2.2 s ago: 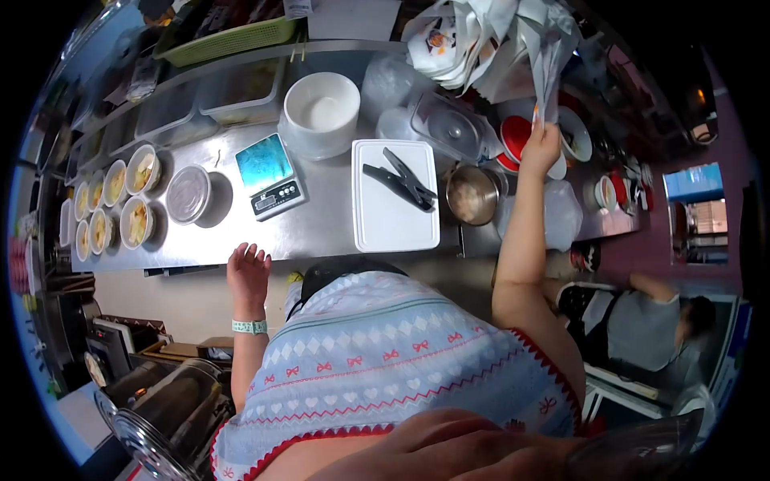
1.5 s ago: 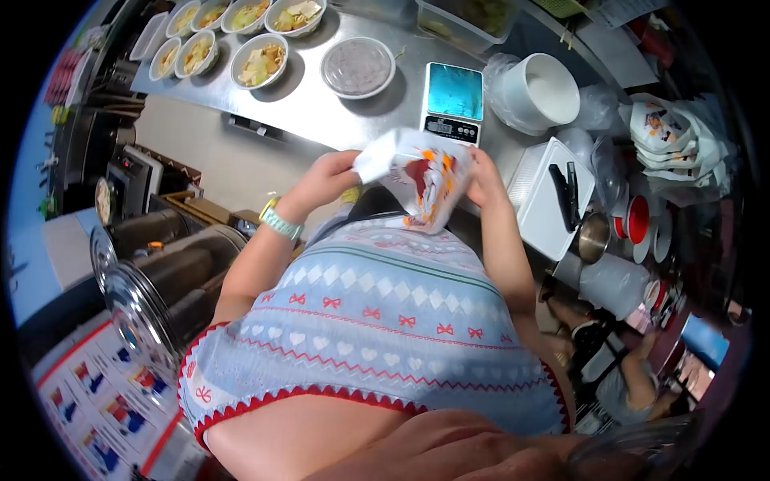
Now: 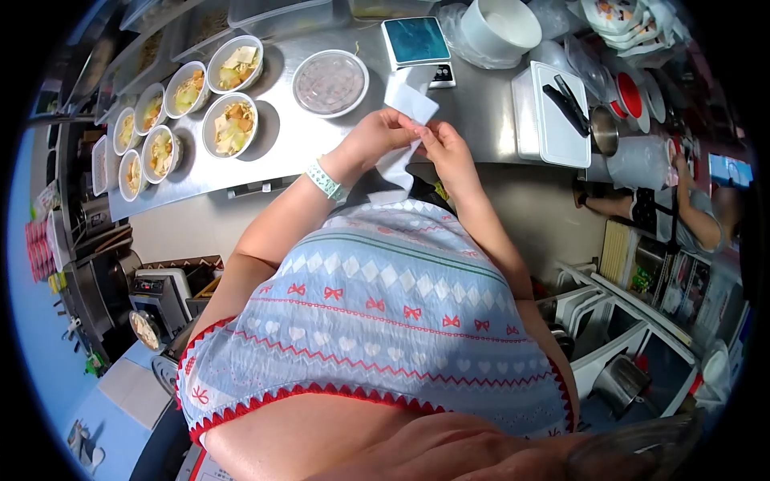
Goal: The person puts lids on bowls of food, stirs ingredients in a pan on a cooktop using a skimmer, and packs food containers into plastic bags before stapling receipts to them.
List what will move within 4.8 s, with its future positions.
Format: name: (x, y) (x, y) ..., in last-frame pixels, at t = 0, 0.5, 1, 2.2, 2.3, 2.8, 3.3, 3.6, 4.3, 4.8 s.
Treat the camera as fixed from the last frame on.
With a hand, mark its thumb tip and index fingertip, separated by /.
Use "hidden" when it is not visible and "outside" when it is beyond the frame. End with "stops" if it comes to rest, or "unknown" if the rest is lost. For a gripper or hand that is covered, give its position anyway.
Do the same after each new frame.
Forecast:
white printed plastic bag: (405, 130) (416, 121) (419, 113) (432, 120) (425, 124) (408, 128) (406, 127) (406, 127) (406, 127) (412, 123)
round lidded bowl of food: (330, 83) (330, 83) (330, 83) (330, 83) (330, 83) (330, 83) (330, 83) (328, 83) (409, 108) (418, 106)
left hand: (417, 131)/(413, 133) (411, 120)/(419, 123) (405, 105)/(416, 108) (397, 137)/(402, 132) (403, 138)/(406, 131) (394, 146)/(390, 132) (301, 100)/(292, 91) (294, 98)/(298, 96) (370, 112)/(373, 109) (351, 105)/(353, 110)
right hand: (425, 129)/(426, 124) (420, 134)/(426, 122) (459, 111)/(453, 109) (473, 99)/(478, 76) (450, 118)/(445, 94) (443, 128)/(418, 110) (382, 60)/(380, 63) (359, 71)/(359, 78) (448, 108)/(446, 111) (457, 88)/(454, 90)

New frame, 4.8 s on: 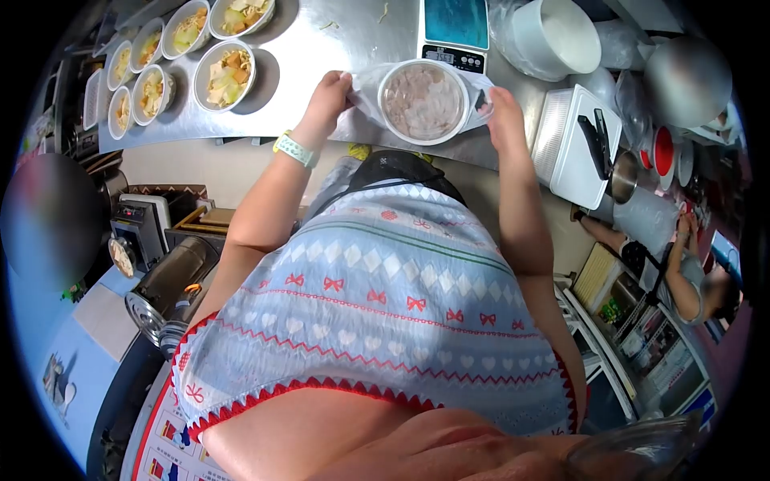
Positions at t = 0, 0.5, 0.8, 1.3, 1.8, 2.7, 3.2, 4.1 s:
white printed plastic bag: (423, 111) (439, 103) (447, 118) (447, 118) (447, 118) (447, 118) (428, 99) (418, 102)
rectangular box of rice: hidden hidden hidden (369, 430) (369, 414) (387, 58) (418, 91) (445, 98)
left hand: (358, 80)/(360, 85) (357, 52)/(362, 51) (374, 102)/(376, 73) (552, 299)/(571, 286) (549, 346)/(552, 348) (372, 91)/(384, 55) (358, 91)/(363, 84) (324, 86)/(341, 67)
right hand: (485, 89)/(481, 89) (512, 97)/(511, 90) (535, 252)/(547, 244) (408, 429)/(391, 442) (362, 398)/(368, 417) (362, 127)/(408, 31) (402, 128)/(393, 84) outside

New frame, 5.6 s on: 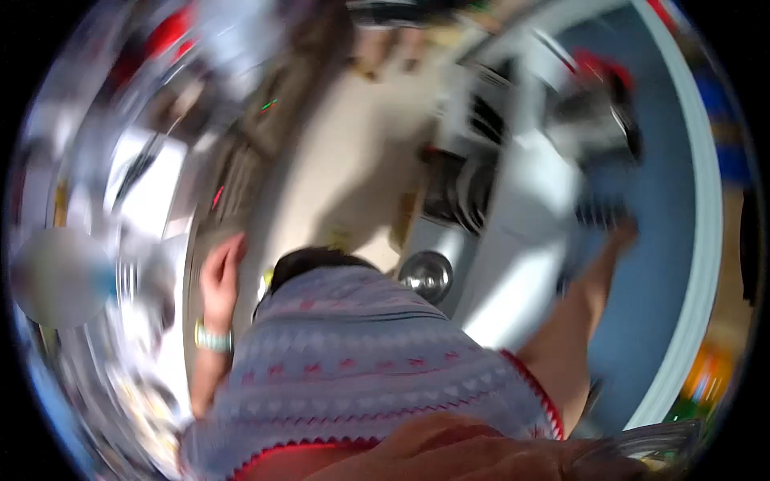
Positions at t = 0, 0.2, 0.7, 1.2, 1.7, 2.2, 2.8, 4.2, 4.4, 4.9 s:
white printed plastic bag: (140, 313) (140, 313) (140, 313) (138, 309) (129, 316) (127, 329) (131, 317) (135, 311) (133, 317) (132, 319)
small cup of dark sauce: (623, 219) (594, 197) (116, 350) (119, 336) stops
red utensil packet: hidden hidden hidden hidden hidden hidden (23, 233) (136, 347) (137, 359) (135, 341)
left hand: (235, 252)/(241, 240) (204, 270)/(205, 257) (121, 358)/(120, 364) (113, 359)/(112, 352) (108, 356)/(105, 351) (120, 368)/(111, 373) (140, 360)/(134, 353) (150, 366)/(146, 361) (148, 367)/(147, 365) (135, 371)/(128, 370)
right hand: (614, 211)/(619, 211) (587, 212)/(592, 208) (126, 338)/(121, 341) (107, 299)/(111, 294) (96, 317)/(99, 318) (39, 287)/(41, 278) unknown

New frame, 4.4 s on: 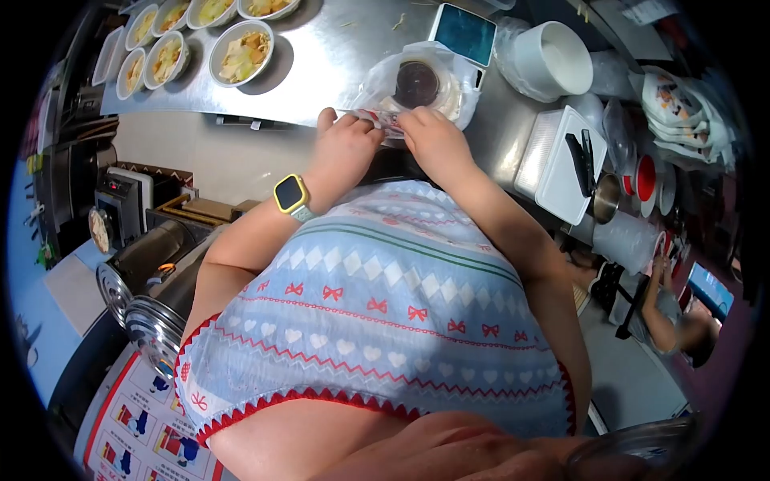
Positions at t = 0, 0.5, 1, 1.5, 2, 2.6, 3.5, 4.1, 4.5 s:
white printed plastic bag: (417, 91) (419, 92) (421, 99) (433, 96) (448, 129) (445, 128) (498, 151) (471, 124) (445, 118)
red utensil packet: (387, 123) (417, 124) (416, 124) hidden hidden hidden hidden hidden hidden
left hand: (373, 142)/(375, 138) (383, 130)/(385, 113) (372, 91)/(387, 79) (408, 83)/(415, 74) (433, 75)/(440, 67) (423, 80)/(437, 67) (495, 116)/(497, 110) (465, 92)/(456, 83) (464, 91)/(453, 88)
right hand: (413, 134)/(411, 124) (417, 133)/(415, 130) (474, 86)/(457, 70) (445, 70)/(446, 53) (444, 79)/(444, 67) (446, 83)/(448, 67) (488, 89)/(489, 84) (478, 117)/(483, 98) (465, 110)/(464, 111)

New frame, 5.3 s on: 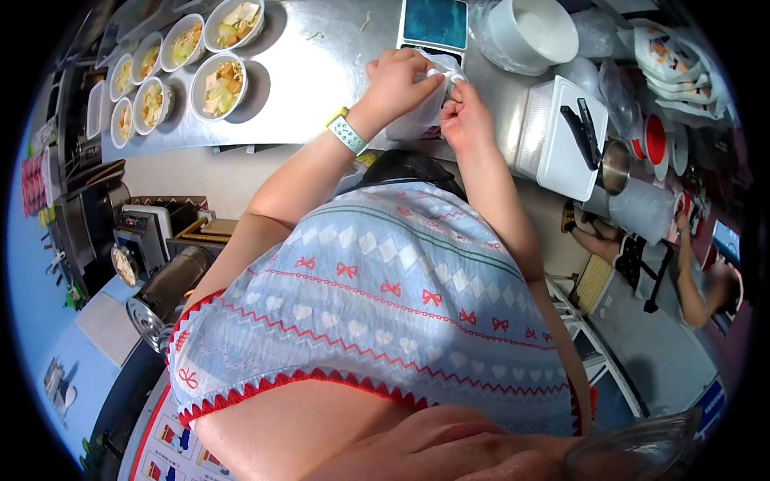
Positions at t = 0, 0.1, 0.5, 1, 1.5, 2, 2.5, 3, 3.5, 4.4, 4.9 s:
white printed plastic bag: (419, 111) (417, 108) (415, 107) (411, 113) (408, 113) (409, 110) (412, 110) (418, 105) (413, 103) (414, 118) (406, 100)
left hand: (438, 79)/(425, 72) (436, 76)/(425, 71) (423, 76)/(415, 66) (429, 81)/(419, 79) (432, 78)/(424, 73) (430, 74)/(423, 66) (429, 76)/(409, 71) (407, 77)/(388, 78) (388, 80)/(381, 90) (405, 91)/(411, 51) (375, 62)/(357, 56)
right hand: (456, 80)/(454, 82) (455, 81)/(454, 86) (455, 88)/(453, 93) (443, 82)/(442, 80) (437, 82)/(438, 81) (438, 81)/(439, 77) (452, 83)/(447, 88) (440, 99)/(448, 99) (468, 92)/(457, 96) (414, 87)/(414, 93) (433, 95)/(435, 99)

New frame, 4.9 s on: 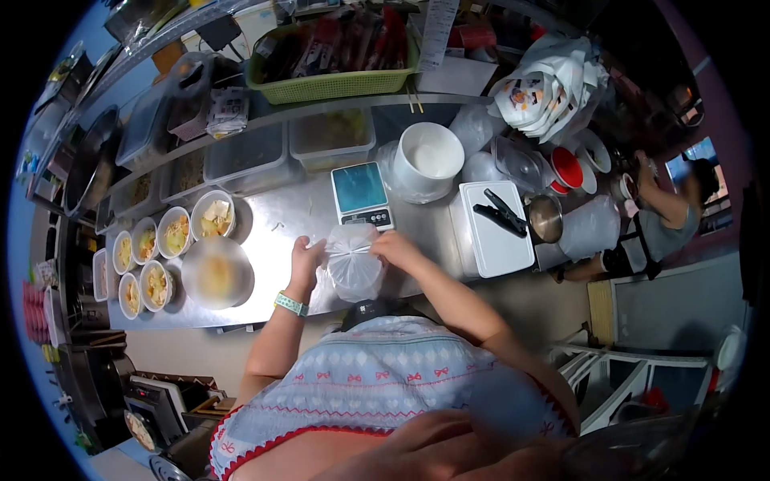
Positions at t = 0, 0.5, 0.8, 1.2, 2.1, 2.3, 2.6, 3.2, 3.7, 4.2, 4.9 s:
white printed plastic bag: (355, 262) (360, 260) (370, 257) (381, 253) (376, 258) (381, 258) (375, 259) (368, 267) (365, 277) stops
paper receipt: (437, 31) (439, 24) (539, 135) (613, 97) (625, 116) (627, 121) (495, 248) (419, 258) (389, 261) (385, 261) (386, 255)
black stapler: (500, 213) (500, 213) (500, 213) (500, 213) (500, 213) (500, 213) (500, 213) (500, 213) (500, 213) (500, 213) (415, 228)
left hand: (324, 241)/(311, 240) (343, 267)/(331, 248) (351, 268)/(336, 259) (368, 266)/(348, 267) (356, 275)/(346, 272) (357, 273)/(349, 270) (352, 276)/(347, 273) (355, 267)/(341, 241) (373, 240)/(368, 238) stops
right hand: (372, 252)/(375, 254) (425, 47)/(433, 40) (534, 141)/(534, 131) (611, 93)/(614, 88) (607, 91)/(611, 94) (619, 121)/(617, 116) (495, 243)/(486, 241) (418, 255)/(413, 254) (390, 264)/(387, 263) (447, 236)/(454, 212) (416, 220)/(404, 211)

